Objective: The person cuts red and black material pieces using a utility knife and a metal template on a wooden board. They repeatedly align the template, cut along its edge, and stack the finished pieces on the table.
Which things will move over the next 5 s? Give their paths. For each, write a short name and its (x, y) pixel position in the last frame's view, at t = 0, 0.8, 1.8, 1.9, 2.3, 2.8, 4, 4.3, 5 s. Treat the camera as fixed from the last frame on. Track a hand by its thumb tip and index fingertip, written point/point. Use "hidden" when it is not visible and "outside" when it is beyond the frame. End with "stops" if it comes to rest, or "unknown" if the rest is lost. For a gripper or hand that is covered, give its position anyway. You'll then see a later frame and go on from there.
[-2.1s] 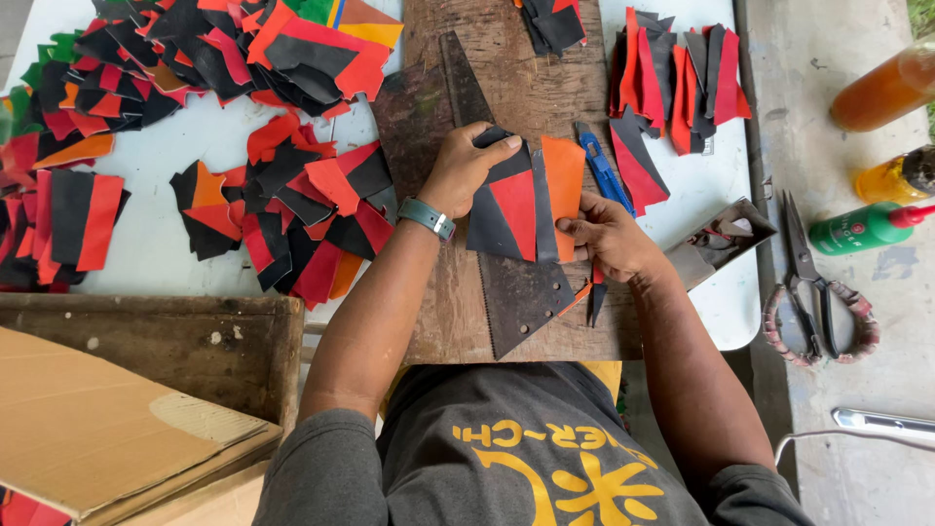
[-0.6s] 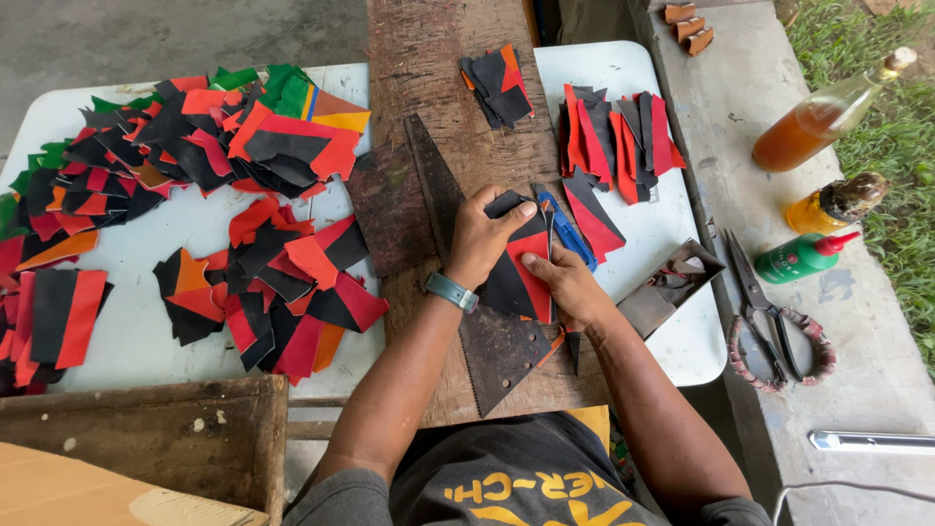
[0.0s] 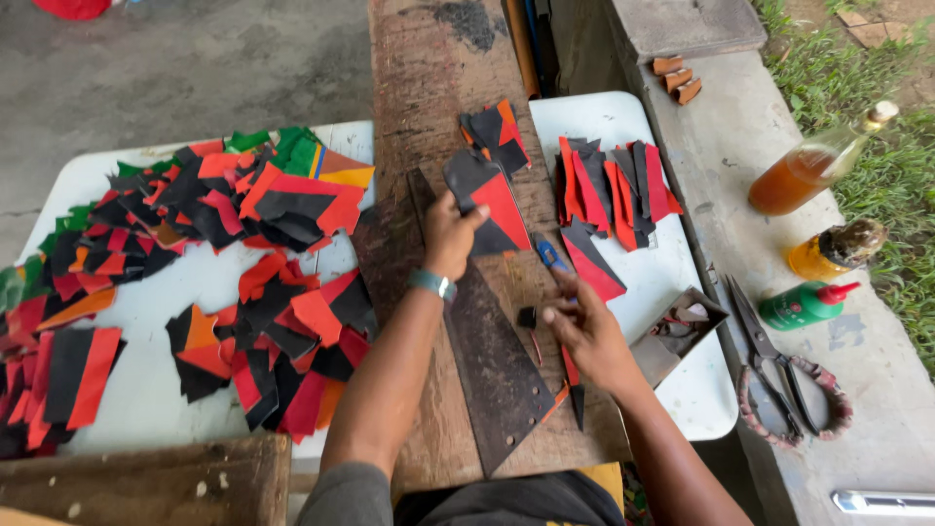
black, red and orange patchwork piece: (489, 205) (486, 140) (479, 150) stops
red and black patchwork piece: (330, 310) (330, 310) (341, 299) (346, 298) (280, 256) (379, 340) (371, 246) (365, 264) (449, 274)
dark tapered saw blade: (485, 348) (485, 348) (460, 322) (461, 323) (454, 328) (450, 424) stops
rusty rectangular metal template: (389, 251) (389, 251) (389, 251) (389, 251) (389, 251) (389, 251) (410, 265) (425, 257) (554, 261)
left hand: (492, 205)/(484, 183) (480, 130)/(444, 123) (353, 294)/(320, 280) (356, 294)/(328, 277) (267, 275)/(256, 265) (370, 313)/(374, 292) (382, 241)/(377, 244) (379, 267)/(378, 251) (440, 273)/(468, 259)
right hand: (546, 313)/(555, 270) (531, 384)/(526, 335) (490, 412)/(485, 328) (485, 427)/(478, 339) (480, 426)/(474, 348) (482, 376)/(496, 319) (467, 361)/(474, 313) (496, 310)/(499, 281) (579, 278)/(585, 255)

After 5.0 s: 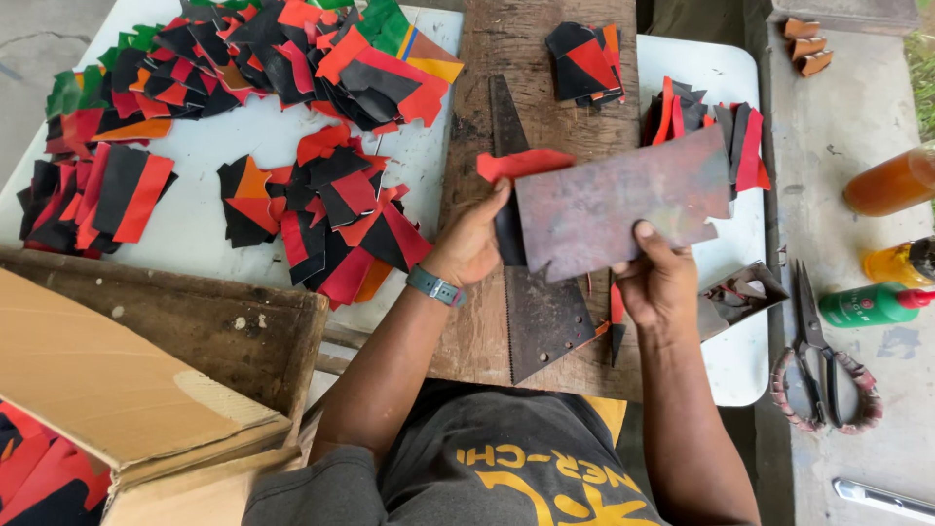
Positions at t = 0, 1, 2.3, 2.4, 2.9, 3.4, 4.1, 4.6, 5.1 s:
red and black patchwork piece: (517, 187) (523, 211) (512, 180) (512, 177) (511, 175) (508, 175) (523, 187) (514, 175) (516, 174)
rusty rectangular metal template: (621, 205) (592, 271) (604, 210) (602, 209) (599, 211) (594, 213) (611, 241) (592, 222) (596, 223)
left hand: (503, 187)/(534, 181) (510, 195)/(552, 208) (509, 197)/(533, 190) (507, 196)/(531, 189) (514, 197)/(536, 191) (511, 190)/(536, 181) (503, 204)/(519, 197) (513, 193)/(542, 185) (510, 186)/(542, 186)
right hand: (642, 228)/(653, 207) (588, 250)/(603, 213) (599, 242)/(598, 232) (601, 245)/(600, 232) (600, 243)/(601, 227) (597, 244)/(598, 229) (593, 271)/(596, 247) (580, 253)/(581, 236) (583, 251)/(583, 237)

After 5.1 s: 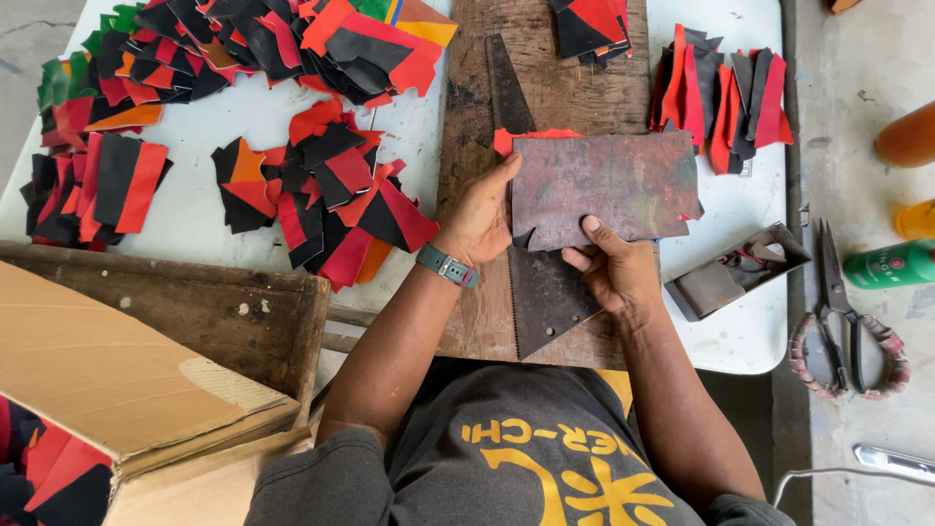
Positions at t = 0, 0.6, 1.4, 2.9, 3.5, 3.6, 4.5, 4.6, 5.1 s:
red and black patchwork piece: (517, 142) (504, 155) (537, 181) (517, 150) (514, 163) (521, 168) (530, 205) (531, 207) (521, 190)
rusty rectangular metal template: (603, 190) (597, 197) (635, 226) (615, 182) (612, 232) (585, 252) (616, 313) (614, 311) (595, 260)
left hand: (511, 155)/(545, 153) (524, 179)/(540, 173) (524, 210)/(541, 194) (543, 190)/(548, 173) (529, 193)/(543, 171) (528, 197)/(543, 178) (543, 250)/(561, 234) (537, 254)/(531, 251) (527, 232)/(540, 219)
right hand: (591, 220)/(590, 205) (593, 218)/(585, 216) (593, 248)/(597, 218) (591, 223)/(592, 215) (794, 252)/(701, 244) (722, 308)/(657, 318) (592, 223)/(592, 218) (590, 221)/(591, 220) (679, 183)/(672, 159)

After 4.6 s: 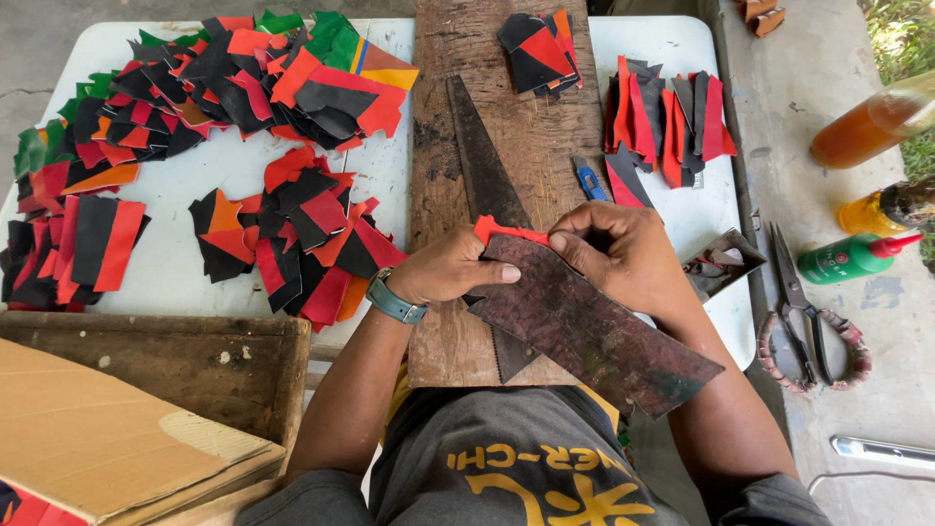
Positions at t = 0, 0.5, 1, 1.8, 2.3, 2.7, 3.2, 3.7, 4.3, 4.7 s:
red and black patchwork piece: (503, 232) (501, 215) (512, 232) (504, 230) (502, 231) (496, 228) (467, 239) (426, 229) (434, 221) (456, 199)
dark tapered saw blade: (491, 193) (491, 193) (491, 193) (491, 193) (491, 193) (491, 193) (491, 193) (508, 237) (560, 246) (488, 269)
rusty rectangular metal template: (589, 326) (568, 278) (566, 300) (557, 291) (554, 298) (554, 291) (652, 216) (656, 205) stops
left hand: (512, 277)/(507, 275) (501, 257)/(513, 243) (510, 275)/(516, 269) (502, 268)/(512, 257) (502, 272)/(509, 266) (497, 267)/(505, 260) (471, 229)/(476, 216) (446, 218)/(442, 203) (466, 213)/(456, 211) (415, 197)/(390, 172)
right hand: (557, 242)/(558, 241) (636, 200)/(628, 178) (561, 242)/(536, 208) (581, 230)/(541, 206) (552, 241)/(522, 220) (578, 231)/(547, 206) (681, 210)/(682, 170) (518, 352)/(539, 251) (609, 278)/(596, 267) (529, 319)/(520, 308)

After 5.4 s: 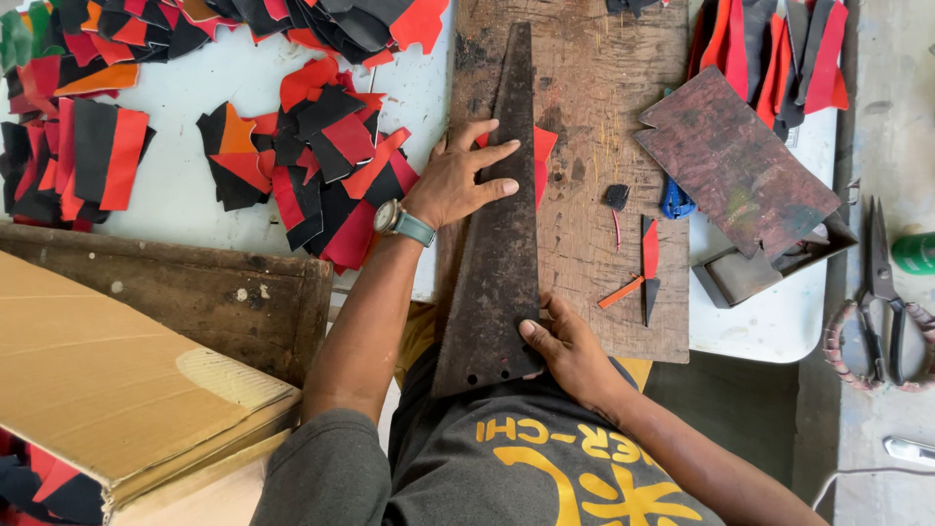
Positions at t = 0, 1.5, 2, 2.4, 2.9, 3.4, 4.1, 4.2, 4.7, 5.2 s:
dark tapered saw blade: (500, 241) (516, 228) (519, 230) (529, 233) (576, 218) (542, 219) (538, 202) stops
left hand: (513, 191)/(515, 144) (483, 205)/(495, 154) (478, 221)/(490, 163) (488, 225)/(490, 165) (461, 94)/(454, 63) (537, 173)/(531, 118) (541, 176)/(541, 113) (543, 183)/(547, 118) stops
right hand: (525, 325)/(521, 297) (533, 349)/(497, 312) (523, 363)/(482, 318) (528, 343)/(497, 315) (622, 324)/(626, 280) (578, 332)/(586, 315) (578, 318)/(568, 307) (573, 324)/(564, 313) (569, 322)/(562, 314) (690, 242)/(711, 209)

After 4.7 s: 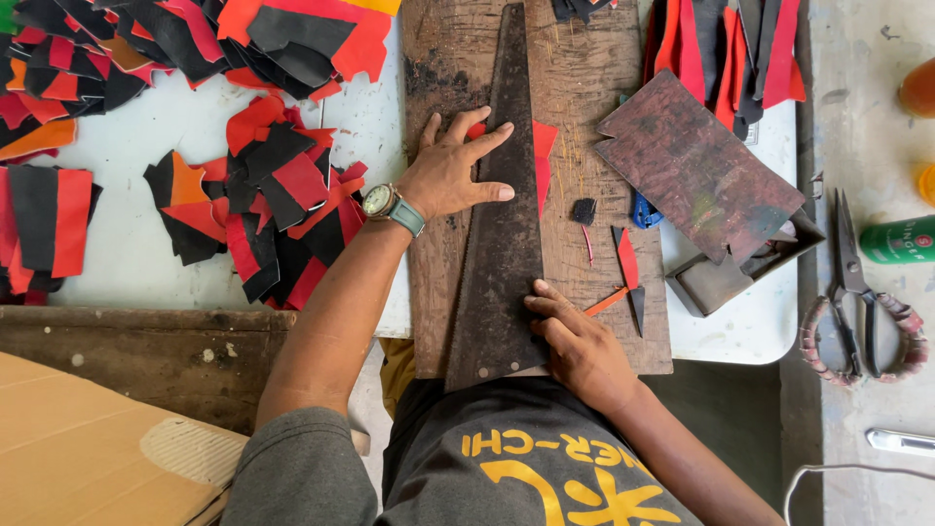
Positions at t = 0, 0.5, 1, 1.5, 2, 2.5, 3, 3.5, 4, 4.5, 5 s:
rusty rectangular metal template: (698, 167) (698, 167) (739, 139) stops
blue utility knife: (643, 210) (643, 210) (640, 155) (677, 196) (601, 171) (591, 175) (591, 180) (589, 188) (580, 304) (602, 173) (597, 191)
left hand: (511, 199)/(510, 129) (516, 198)/(512, 123) (517, 196)/(514, 121) (518, 197)/(517, 114) (524, 207)/(525, 117) (531, 209)/(531, 116) (534, 211)/(533, 116) (536, 210)/(533, 118) (533, 205)/(531, 116) (535, 208)/(534, 118) (535, 211)/(532, 126)
right hand: (550, 336)/(541, 331) (662, 246)/(679, 212) (651, 200)/(681, 191) (650, 230)/(666, 191) (586, 147)/(600, 154) (563, 135)/(587, 150) (560, 136)/(588, 148) (565, 148)/(589, 160) (567, 268)/(590, 270) (576, 143)/(585, 146) (577, 162)/(589, 170)

